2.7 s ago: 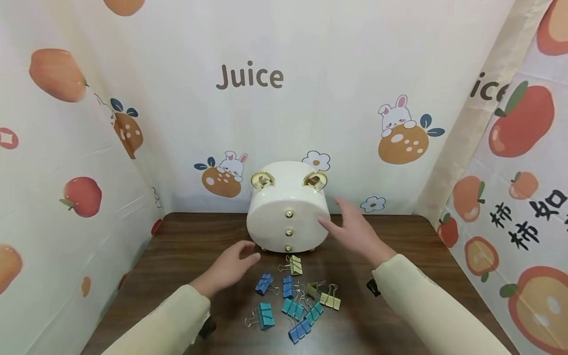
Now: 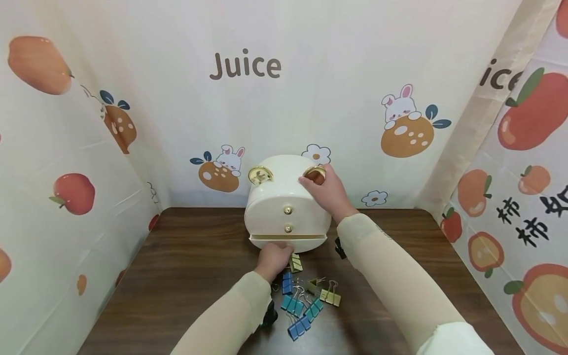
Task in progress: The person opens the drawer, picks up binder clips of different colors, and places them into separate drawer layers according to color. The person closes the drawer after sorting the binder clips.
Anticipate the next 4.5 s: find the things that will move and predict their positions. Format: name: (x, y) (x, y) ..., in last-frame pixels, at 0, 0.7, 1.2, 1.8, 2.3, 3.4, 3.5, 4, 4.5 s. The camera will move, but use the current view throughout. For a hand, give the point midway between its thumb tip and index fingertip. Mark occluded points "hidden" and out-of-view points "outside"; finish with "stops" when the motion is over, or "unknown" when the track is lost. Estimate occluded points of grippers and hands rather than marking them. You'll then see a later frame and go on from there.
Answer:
left hand: (290, 254) (286, 264) (287, 269) (286, 270) (277, 279) (274, 308) (273, 308) (268, 308) (266, 322)

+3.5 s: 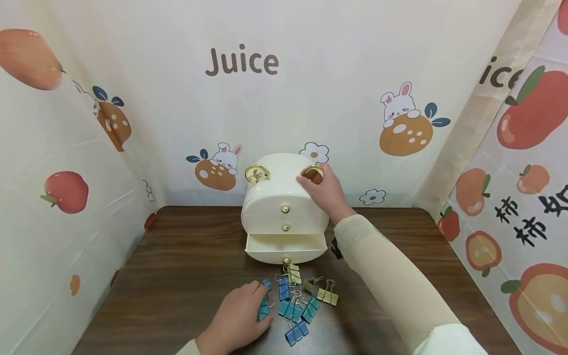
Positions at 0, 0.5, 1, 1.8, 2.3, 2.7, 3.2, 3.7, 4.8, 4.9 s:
teal binder clip: (264, 310) (262, 309) (260, 315) (261, 304) (267, 268) (271, 244) (272, 236) (275, 241) stops
left hand: (271, 308) (265, 308) (263, 322) (264, 311) (271, 271) (277, 248) (274, 243) (275, 247) (276, 243) (276, 242)

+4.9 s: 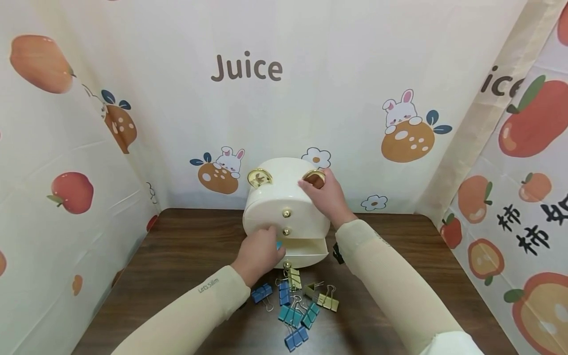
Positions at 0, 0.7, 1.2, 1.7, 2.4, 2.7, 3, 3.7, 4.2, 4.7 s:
blue binder clip: (296, 339) (296, 339) (296, 339) (296, 339) (296, 339) (296, 339) (299, 340) (303, 340) (305, 344) (308, 343)
left hand: (277, 246) (275, 248) (276, 251) (276, 258) (286, 292) (297, 307) (307, 321) (305, 349) (304, 351) (310, 352)

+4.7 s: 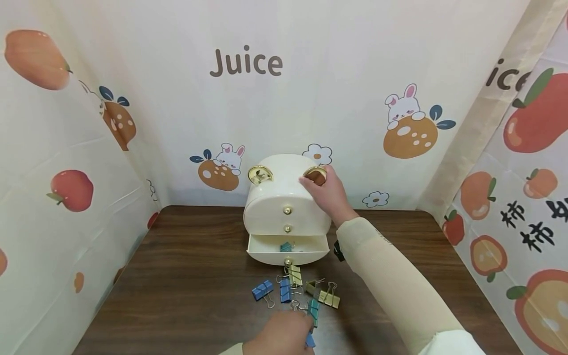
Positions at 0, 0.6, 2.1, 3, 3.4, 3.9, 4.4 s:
blue binder clip: (310, 340) (302, 311) (298, 298) (300, 330) (297, 329) stops
left hand: (312, 350) (304, 317) (304, 301) (302, 326) (304, 328) (293, 307) (290, 308)

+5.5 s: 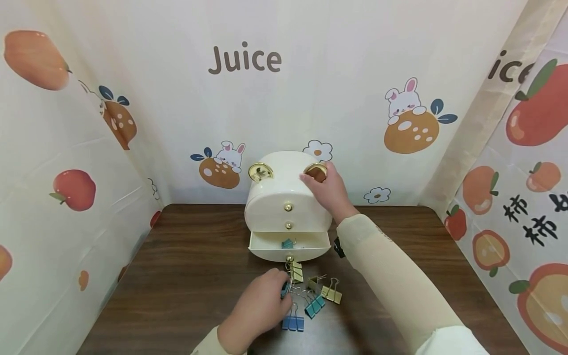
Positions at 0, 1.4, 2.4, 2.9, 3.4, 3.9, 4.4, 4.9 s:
teal binder clip: (285, 288) (278, 254) (272, 235) (275, 238) (278, 239) stops
left hand: (289, 294) (287, 260) (281, 238) (280, 244) (276, 248) (278, 250) (283, 271) (299, 280)

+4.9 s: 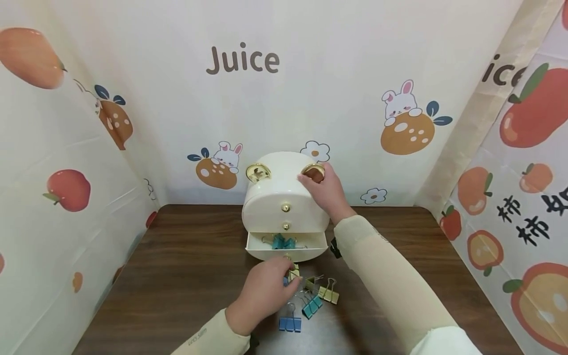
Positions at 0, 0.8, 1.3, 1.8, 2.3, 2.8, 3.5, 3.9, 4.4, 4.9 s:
teal binder clip: (312, 307) (312, 307) (312, 307) (316, 301) (313, 303) (314, 305) (318, 298) (317, 291) (314, 277) (308, 259)
left hand: (297, 281) (316, 291) (314, 289) (308, 297) (302, 305) (303, 310) (311, 306) (311, 297) (309, 281) (304, 264)

